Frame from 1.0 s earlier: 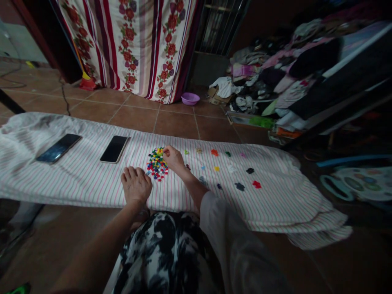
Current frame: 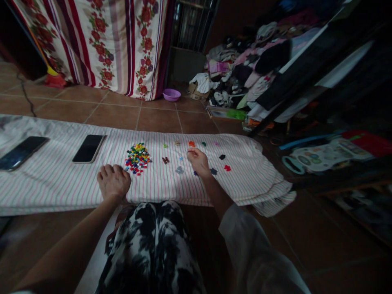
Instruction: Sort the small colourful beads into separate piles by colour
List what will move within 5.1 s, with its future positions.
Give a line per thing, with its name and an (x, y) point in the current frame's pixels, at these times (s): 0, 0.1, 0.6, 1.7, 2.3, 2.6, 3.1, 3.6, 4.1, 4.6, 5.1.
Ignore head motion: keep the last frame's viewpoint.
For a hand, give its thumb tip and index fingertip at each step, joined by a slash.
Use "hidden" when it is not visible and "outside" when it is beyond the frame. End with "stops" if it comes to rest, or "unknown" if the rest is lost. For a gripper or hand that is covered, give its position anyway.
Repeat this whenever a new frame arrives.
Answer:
dark grey bead: (188, 152) (188, 154) (197, 163) (219, 171) (220, 171) (219, 172) (181, 163) (149, 160) (149, 160) (164, 163) (216, 170)
right hand: (188, 154)/(187, 151) (189, 158)/(187, 155) (197, 165)/(197, 162) (222, 177)/(219, 170) (223, 176)/(220, 170) (222, 176)/(220, 171) (183, 165)/(181, 163) (152, 162)/(150, 160) (151, 162)/(150, 162) (168, 167)/(163, 165) (219, 173)/(216, 169)

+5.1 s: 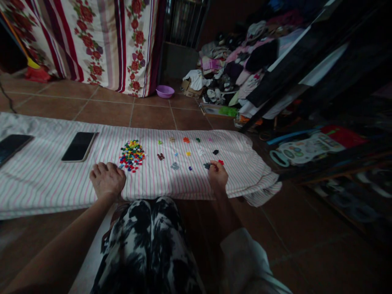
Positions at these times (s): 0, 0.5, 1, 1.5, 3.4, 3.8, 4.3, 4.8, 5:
dark grey bead: hidden hidden hidden hidden hidden hidden (140, 154) (143, 156) (160, 159)
right hand: (213, 167)/(210, 163) (212, 165)/(208, 162) (205, 165)/(205, 163) (206, 166)/(203, 165) unknown

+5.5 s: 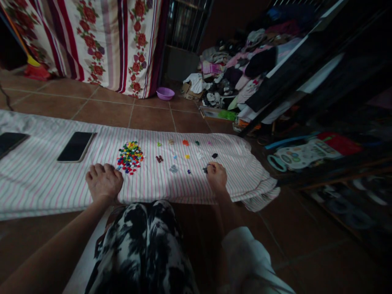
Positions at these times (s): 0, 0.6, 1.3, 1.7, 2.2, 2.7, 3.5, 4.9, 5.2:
lime green bead: hidden hidden hidden hidden hidden hidden (134, 142) (158, 143) (158, 142)
right hand: (210, 167)/(208, 165) (207, 167)/(204, 166) (203, 168)/(200, 166) (206, 168)/(203, 163) (180, 161)/(177, 157) (143, 149)/(137, 149) (136, 144)/(133, 143) (161, 145)/(156, 142) (162, 145)/(155, 141)

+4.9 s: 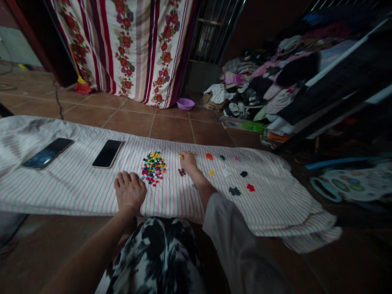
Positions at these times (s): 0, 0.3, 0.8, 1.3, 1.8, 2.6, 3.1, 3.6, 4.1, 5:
dark green bead: hidden hidden hidden hidden (153, 161) (153, 163) (205, 152) (227, 158) (226, 157) (225, 155)
right hand: (183, 158)/(178, 154) (184, 158)/(177, 153) (185, 156)/(179, 152) (162, 162)/(157, 162) (157, 166)/(152, 166) (154, 166)/(151, 164) (205, 155)/(202, 152) (231, 160)/(226, 158) unknown

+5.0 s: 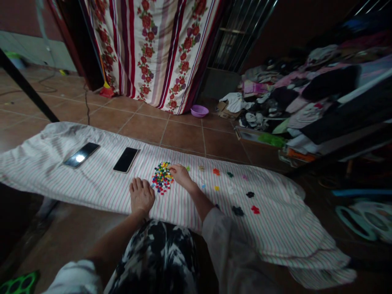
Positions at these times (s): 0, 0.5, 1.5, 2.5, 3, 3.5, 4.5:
green bead: hidden hidden (167, 167) (231, 173) (236, 173) (234, 174) hidden
right hand: (172, 171)/(168, 170) (172, 170)/(167, 170) (169, 171)/(165, 170) (229, 175)/(226, 172) (235, 175)/(231, 173) unknown

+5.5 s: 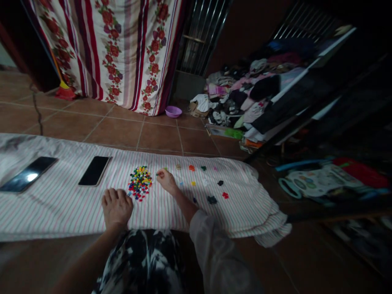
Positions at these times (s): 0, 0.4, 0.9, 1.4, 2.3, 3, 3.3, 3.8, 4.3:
green bead: (157, 174) (197, 168) (205, 170) (205, 170) (204, 170) hidden hidden hidden hidden
right hand: (158, 178)/(157, 174) (197, 169)/(195, 167) (207, 173)/(205, 170) (207, 173)/(206, 169) (207, 174)/(203, 171) (167, 172)/(162, 172) (142, 174)/(137, 174) (137, 171)/(133, 173) (137, 173)/(133, 175)

